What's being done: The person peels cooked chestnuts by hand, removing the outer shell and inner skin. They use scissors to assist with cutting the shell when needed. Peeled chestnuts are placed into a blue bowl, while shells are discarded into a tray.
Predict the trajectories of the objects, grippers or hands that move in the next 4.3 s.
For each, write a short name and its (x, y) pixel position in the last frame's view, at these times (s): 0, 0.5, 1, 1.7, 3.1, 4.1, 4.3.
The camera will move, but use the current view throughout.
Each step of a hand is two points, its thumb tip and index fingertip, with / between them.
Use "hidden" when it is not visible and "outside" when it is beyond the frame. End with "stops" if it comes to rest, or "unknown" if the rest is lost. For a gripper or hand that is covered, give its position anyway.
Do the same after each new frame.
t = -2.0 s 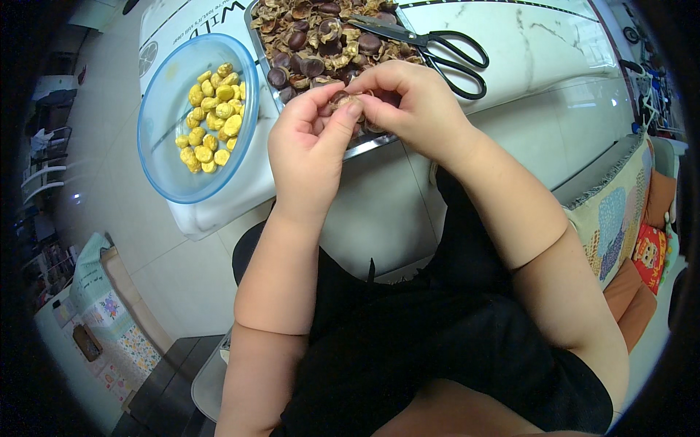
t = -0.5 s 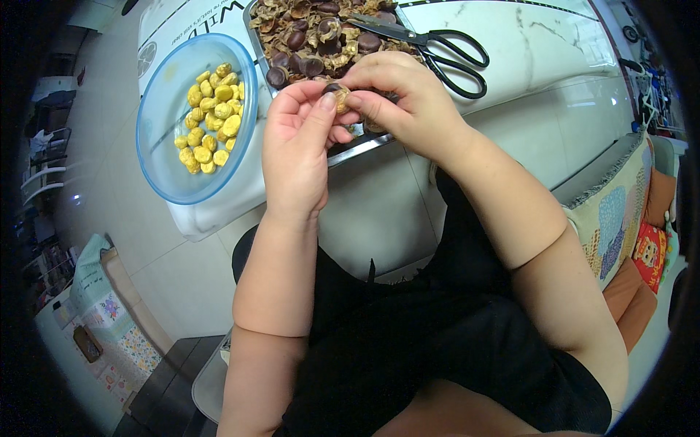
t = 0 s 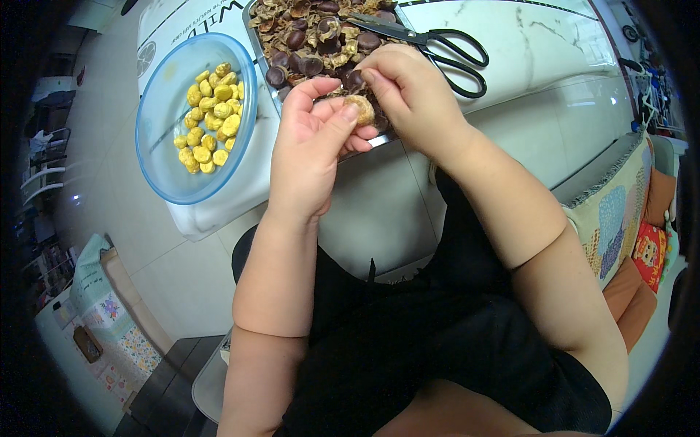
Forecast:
chestnut: (359, 109) (334, 97) (340, 89) (344, 96) stops
left hand: (350, 105)/(345, 85) (316, 95)/(329, 77) (329, 95)/(334, 66) (350, 109)/(341, 74) (339, 99)/(335, 88) (332, 96)/(338, 86) (324, 94)/(337, 83)
right hand: (366, 76)/(365, 73) (376, 79)/(348, 61) (365, 97)/(360, 75) (364, 98)/(364, 86) (367, 90)/(365, 84) (373, 81)/(376, 77) (364, 93)/(364, 71)

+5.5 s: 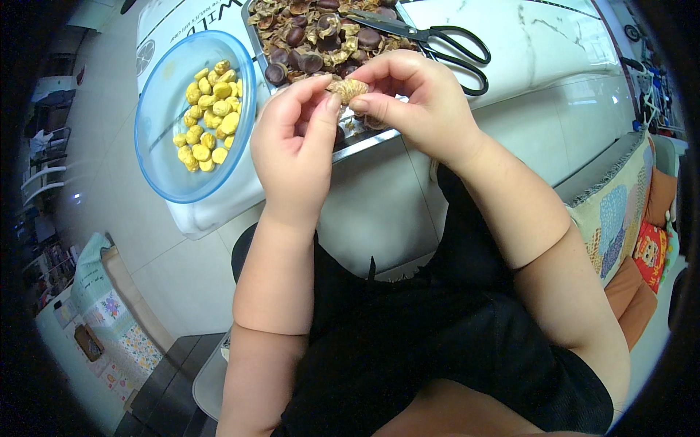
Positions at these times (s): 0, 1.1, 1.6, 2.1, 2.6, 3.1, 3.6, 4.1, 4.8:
chestnut: (350, 91) (349, 102) (352, 104) (350, 105) (350, 95) (354, 100) stops
left hand: (334, 97)/(332, 86) (331, 110)/(327, 109) (334, 108)/(336, 100) (335, 107)/(331, 105) (318, 102)/(321, 94) (340, 110)/(341, 102) stops
right hand: (354, 103)/(354, 85) (357, 116)/(360, 95) (360, 115)/(358, 93) (357, 114)/(359, 99) (361, 103)/(357, 82) stops

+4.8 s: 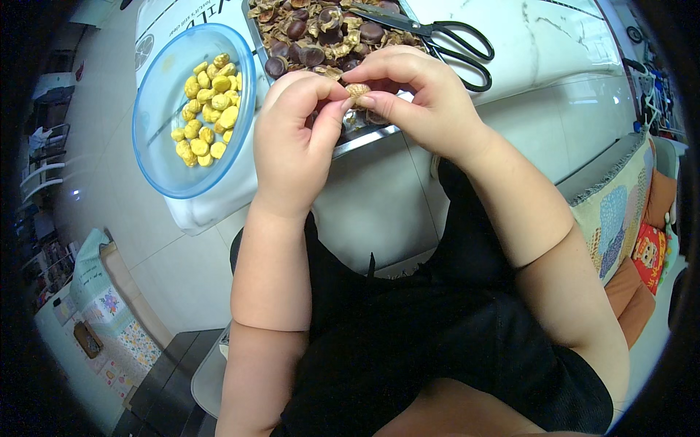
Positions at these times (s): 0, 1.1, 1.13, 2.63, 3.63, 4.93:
left hand: (342, 101)/(338, 93) (356, 107)/(350, 67) (356, 108)/(350, 68) (359, 114)/(346, 78) (357, 115)/(347, 82) (349, 113)/(344, 81)
right hand: (363, 97)/(354, 78) (369, 84)/(363, 74) (369, 84)/(364, 76) (370, 84)/(373, 79) (372, 88)/(379, 81) (364, 93)/(362, 90)

